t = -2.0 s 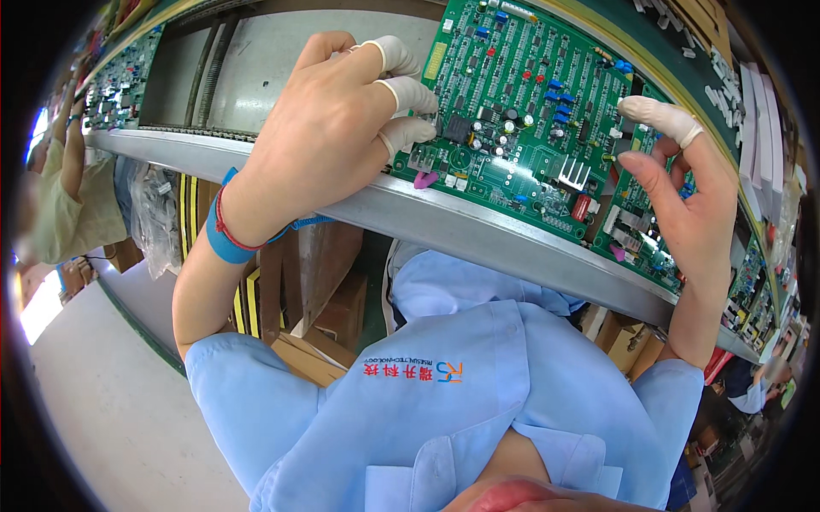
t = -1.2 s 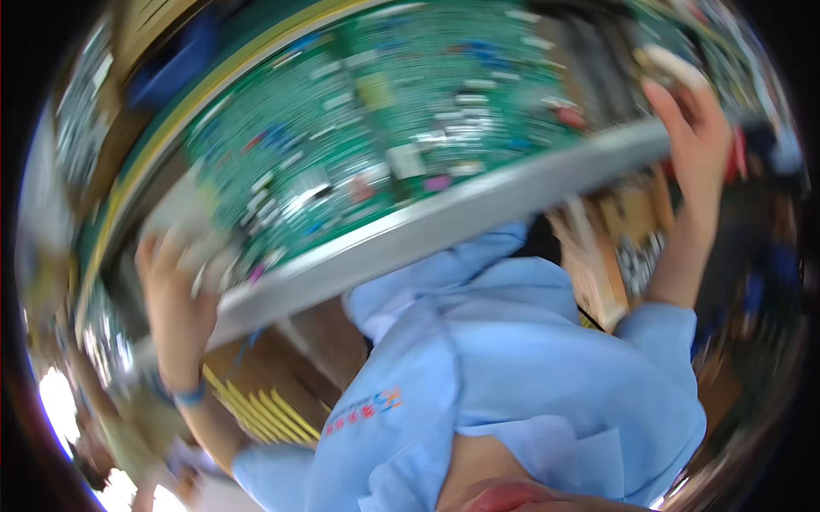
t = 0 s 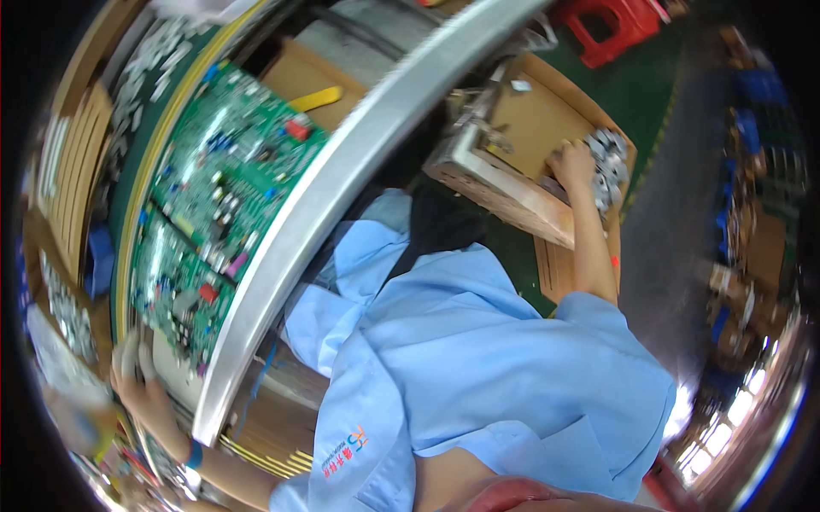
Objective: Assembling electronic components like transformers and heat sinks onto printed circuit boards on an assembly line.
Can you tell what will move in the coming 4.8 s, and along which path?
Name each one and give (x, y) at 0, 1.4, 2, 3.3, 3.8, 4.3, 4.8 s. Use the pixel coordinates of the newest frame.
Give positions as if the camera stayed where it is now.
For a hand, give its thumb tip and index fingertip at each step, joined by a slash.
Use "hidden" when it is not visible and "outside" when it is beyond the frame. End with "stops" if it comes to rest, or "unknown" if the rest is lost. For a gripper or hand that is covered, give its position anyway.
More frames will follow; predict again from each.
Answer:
small silver heat sink: (560, 155) (246, 211) (251, 210) (234, 214) (234, 214) (234, 214) hidden
white ceramic resistor: hidden hidden hidden (49, 196) (52, 194) (52, 282) (123, 293)
black cylindrical capacitor: hidden hidden hidden hidden hidden (67, 122) (217, 228)
left hand: (140, 351)/(135, 337) (162, 391)/(153, 382) (159, 374)/(151, 364) (57, 234)/(55, 228) (56, 187)/(55, 196) (60, 276)/(54, 259) (133, 294)/(122, 273)
right hand: (553, 159)/(563, 149) (273, 193)/(224, 201) (275, 198)/(229, 206) (94, 56)/(103, 36) unknown

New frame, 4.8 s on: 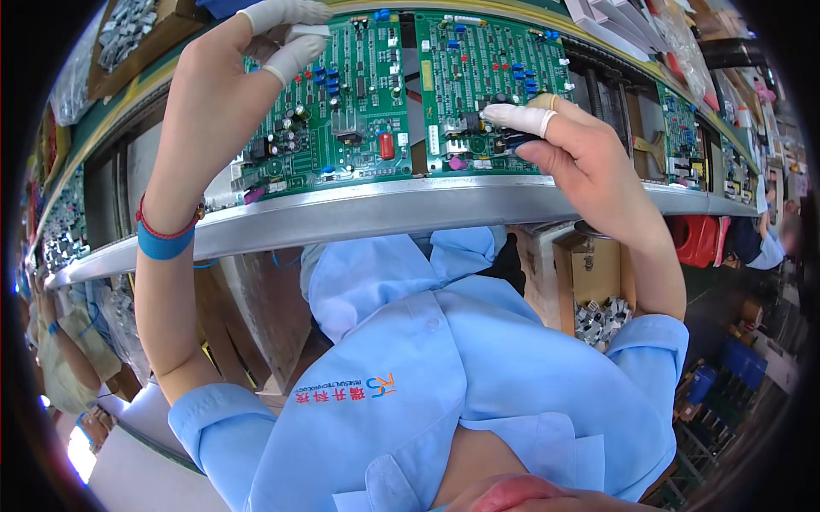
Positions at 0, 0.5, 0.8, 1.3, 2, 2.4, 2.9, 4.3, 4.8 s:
white ceramic resistor: (310, 31) (320, 57) (320, 71) (383, 111) (513, 162) (503, 160) (503, 153) (537, 168) (541, 168)
black cylindrical capacitor: (515, 138) (497, 144) (490, 146) (514, 146) stops
left hand: (302, 48)/(310, 19) (325, 69)/(317, 50) (323, 82)/(317, 61) (369, 124)/(372, 89) (496, 157)/(503, 142) (484, 157)/(488, 138) (481, 148)/(486, 131) (519, 163)/(518, 149) unknown
right hand: (521, 152)/(504, 114) (513, 158)/(505, 135) (500, 161)/(505, 136) (532, 148)/(538, 119) (620, 216)/(631, 206) (622, 233)/(627, 228) (628, 235)/(632, 223) (573, 292)/(583, 287) (574, 286)/(573, 285)

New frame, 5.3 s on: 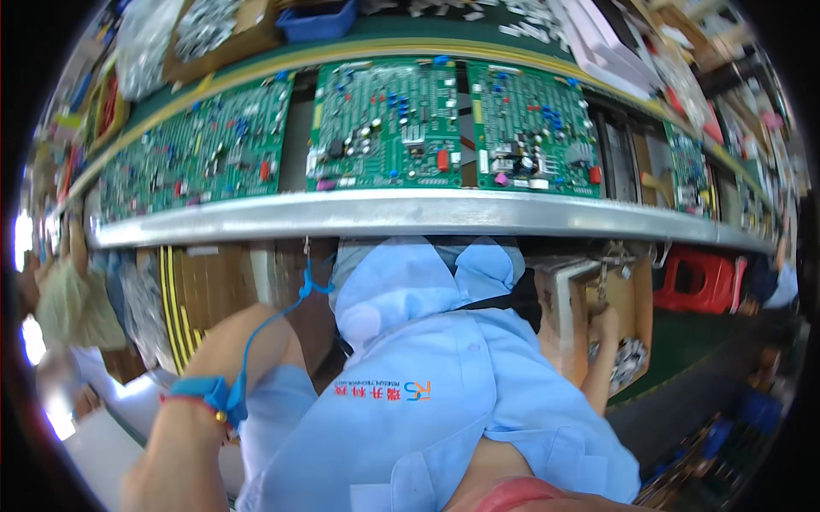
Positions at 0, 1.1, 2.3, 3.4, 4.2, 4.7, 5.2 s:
white ceramic resistor: hidden hidden outside hidden (251, 104) (276, 126) (351, 158)
black cylindrical capacitor: hidden hidden hidden hidden (373, 142) (366, 165) hidden
right hand: (595, 315)/(599, 309) (631, 56)/(629, 40) outside outside (387, 147)/(378, 128) (379, 172)/(376, 153) (408, 146)/(410, 111)

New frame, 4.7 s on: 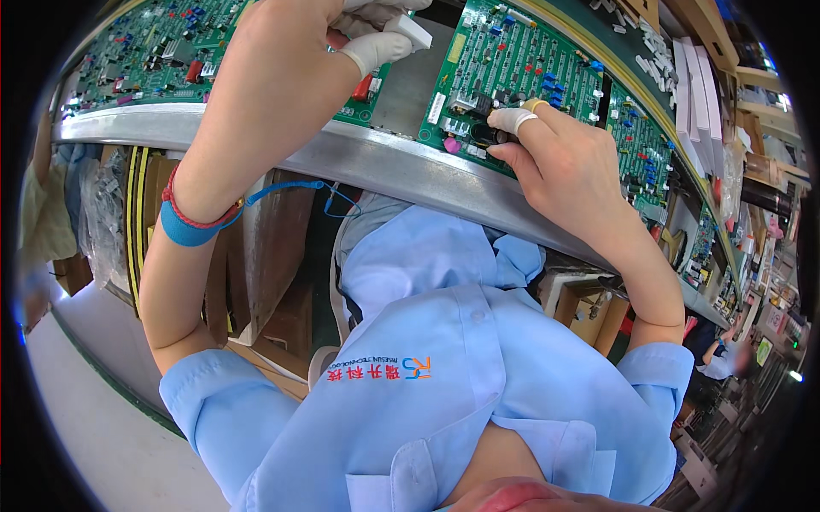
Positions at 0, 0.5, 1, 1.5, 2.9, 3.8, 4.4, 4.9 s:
white ceramic resistor: (413, 32) (496, 129) hidden hidden (522, 165) (522, 165) hidden hidden
yellow and black transformer: hidden hidden hidden hidden (169, 260) (114, 249) (261, 140) (553, 104)
left hand: (407, 41)/(401, 17) (483, 119)/(500, 106) (501, 146)/(506, 138) (523, 166)/(537, 164) (182, 257)/(171, 257) (104, 245)/(110, 227) (244, 86)/(275, 79) (586, 158)/(542, 38)
right hand: (499, 150)/(507, 128) (563, 150)/(580, 115) (626, 211)/(633, 190) (642, 222)/(650, 203) (697, 189)/(699, 174) (699, 185)/(704, 173) (755, 237)/(755, 227) (576, 320)/(584, 314)

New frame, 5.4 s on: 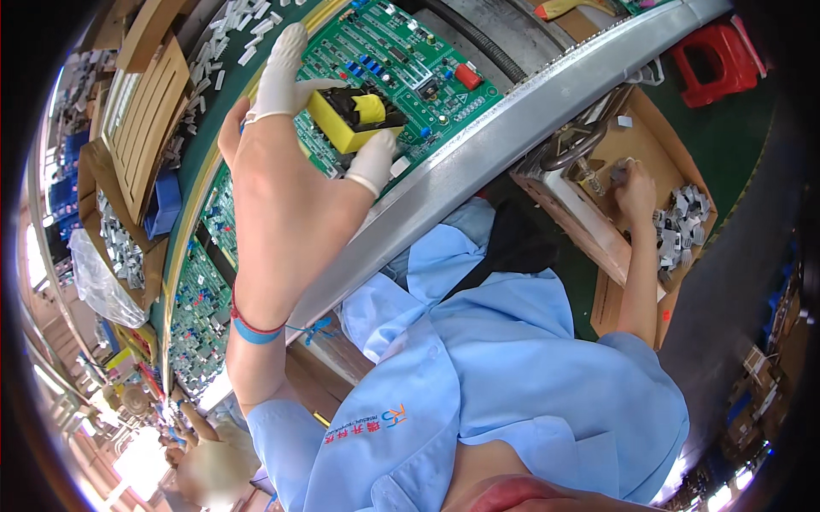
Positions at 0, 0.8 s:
yellow and black transformer: (356, 116) (407, 112)
left hand: (361, 142)/(306, 36) (408, 129)/(397, 32)

